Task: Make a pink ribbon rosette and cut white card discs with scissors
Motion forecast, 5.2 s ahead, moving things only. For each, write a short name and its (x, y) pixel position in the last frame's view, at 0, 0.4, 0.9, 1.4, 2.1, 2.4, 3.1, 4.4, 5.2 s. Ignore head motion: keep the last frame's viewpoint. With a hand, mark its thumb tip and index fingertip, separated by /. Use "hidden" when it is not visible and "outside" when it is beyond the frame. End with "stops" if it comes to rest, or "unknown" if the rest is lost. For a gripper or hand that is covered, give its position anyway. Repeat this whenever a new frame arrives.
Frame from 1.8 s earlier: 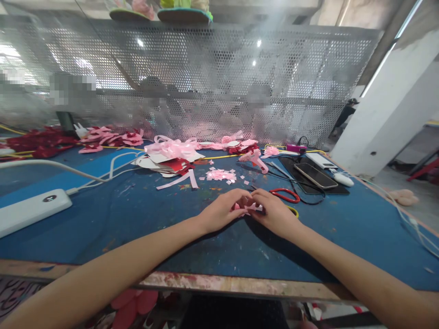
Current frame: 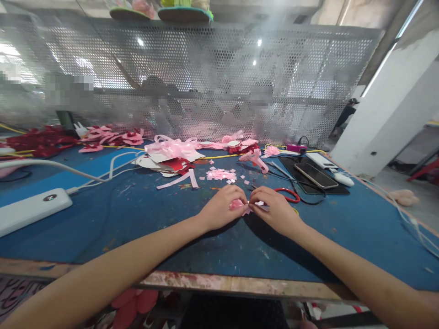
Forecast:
pink ribbon rosette with white card backing: (239, 207) (240, 203) (240, 205) (241, 209) (239, 203) (240, 199) (243, 196) (247, 192) (248, 192)
left hand: (248, 207)/(247, 207) (245, 204)/(242, 195) (245, 206)/(239, 192) (250, 209)/(246, 203) (244, 195)/(238, 189) (241, 189)/(232, 181) (242, 190)/(240, 189) (241, 187)/(240, 189) (240, 186)/(240, 189)
right hand: (251, 205)/(250, 208) (257, 197)/(256, 200) (264, 184)/(264, 187) (257, 194)/(255, 197) (260, 186)/(260, 187) (249, 199)/(250, 197) (249, 205)/(252, 206) (254, 194)/(254, 195) (254, 194)/(254, 196)

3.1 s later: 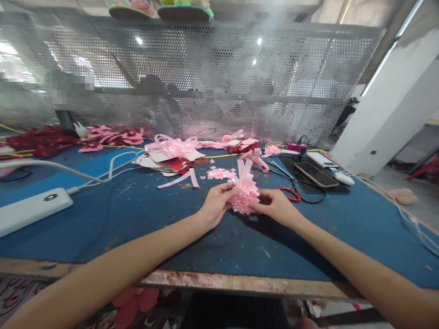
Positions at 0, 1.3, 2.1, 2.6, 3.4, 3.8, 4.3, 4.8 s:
pink ribbon rosette with white card backing: (244, 196) (248, 191) (249, 191) (244, 190) (234, 187) (239, 199) (247, 208) (249, 207)
left hand: (243, 190)/(241, 188) (241, 186)/(241, 188) (241, 186)/(241, 188) (240, 186)/(238, 188) (231, 180)/(231, 184) (239, 190)/(238, 193) (245, 203)/(251, 203) (249, 204)/(254, 201)
right hand: (250, 204)/(253, 205) (255, 193)/(254, 194) (254, 193)/(255, 195) (253, 193)/(254, 194) (262, 184)/(264, 187) (259, 191)/(259, 190) (254, 199)/(248, 193) (255, 196)/(253, 196)

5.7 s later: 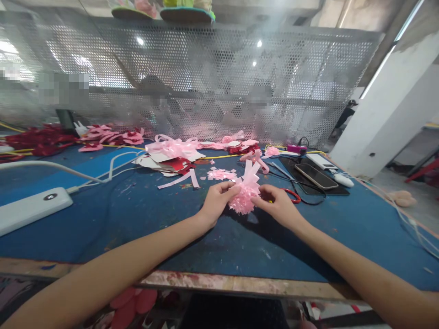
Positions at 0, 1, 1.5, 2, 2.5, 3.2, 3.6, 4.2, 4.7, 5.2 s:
pink ribbon rosette with white card backing: (244, 196) (244, 200) (244, 200) (244, 199) (245, 200) (227, 184) (225, 184) (227, 185) (242, 192) (245, 195)
left hand: (243, 188)/(242, 191) (240, 186)/(238, 192) (240, 185)/(240, 191) (241, 186)/(241, 190) (243, 189)/(242, 192) (225, 177)/(224, 179) (222, 176)/(221, 179) (223, 177)/(223, 179) (241, 194)/(242, 194) (249, 206)/(255, 202)
right hand: (254, 197)/(257, 198) (251, 202)/(255, 208) (250, 203)/(256, 209) (251, 202)/(254, 207) (251, 202)/(253, 206) (258, 190)/(259, 194) (258, 191)/(259, 195) (258, 192)/(259, 196) (250, 199)/(244, 197) (250, 198)/(249, 201)

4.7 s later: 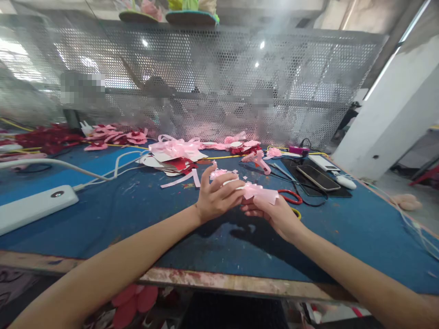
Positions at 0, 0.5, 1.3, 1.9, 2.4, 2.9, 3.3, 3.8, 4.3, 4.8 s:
pink ribbon rosette with white card backing: (244, 192) (247, 196) (230, 202) stops
pink hot glue gun: (257, 160) (257, 160) (257, 160) (257, 160) (261, 155) (277, 184) (275, 191) (273, 193) stops
small pink ribbon piece: hidden hidden (254, 198) (234, 184) (219, 174) (233, 180) stops
left hand: (242, 194)/(244, 194) (250, 206)/(257, 202) (236, 193)/(236, 179) (233, 179)/(231, 181) (221, 175)/(218, 171) (232, 181)/(228, 171) stops
right hand: (252, 199)/(245, 197) (251, 198)/(251, 201) (254, 197)/(258, 189) (258, 166)/(266, 161) (254, 163)/(257, 164) (268, 190)/(268, 187) (267, 194)/(269, 194) (267, 197)/(267, 194) (269, 198)/(269, 198) (269, 198)/(269, 198)

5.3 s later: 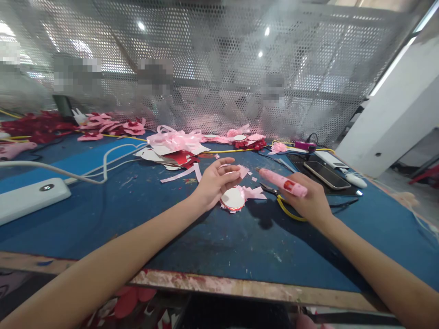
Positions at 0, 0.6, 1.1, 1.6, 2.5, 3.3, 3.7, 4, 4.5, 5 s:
pink hot glue gun: (283, 184) (285, 171) (285, 171) (285, 171) (286, 171) (274, 193) (274, 193) (275, 193) (273, 193) hidden
small pink ribbon piece: (244, 172) (252, 181) (259, 191) (258, 205) (240, 180) stops
left hand: (240, 175)/(232, 162) (251, 184)/(240, 171) (262, 193)/(249, 179) (259, 205)/(258, 198) (241, 181)/(238, 181) (242, 180)/(239, 180) (240, 180)/(238, 179) (241, 180)/(239, 179) (240, 179)/(238, 178) (240, 177)/(238, 176)
right hand: (282, 186)/(286, 190) (294, 172)/(301, 168) (261, 192)/(261, 193) (265, 207)/(258, 209) (280, 179)/(281, 177) (269, 197)/(280, 204) stops

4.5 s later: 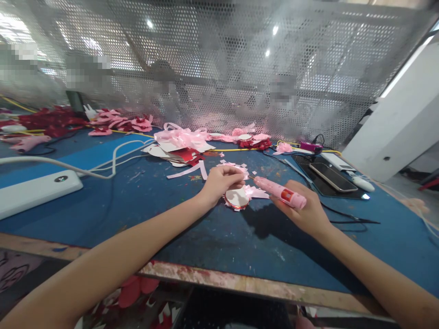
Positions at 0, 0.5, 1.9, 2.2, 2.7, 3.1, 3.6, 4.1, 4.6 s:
pink ribbon rosette with white card backing: (237, 197) (237, 197) (239, 197) (243, 194) (248, 194) (249, 197) (247, 198) (245, 194) (255, 204)
pink hot glue gun: (279, 192) hidden (290, 164) stops
small pink ribbon piece: (245, 176) (246, 175) (279, 180) (269, 189) (266, 193) (264, 195) (262, 196) hidden hidden
left hand: (246, 177)/(244, 176) (246, 175)/(244, 173) (244, 189)/(237, 182) (247, 199)/(242, 185) (255, 194)/(251, 188) (256, 196)/(251, 185) (261, 200)/(251, 185) (255, 187)/(255, 191) (264, 200)/(268, 206)

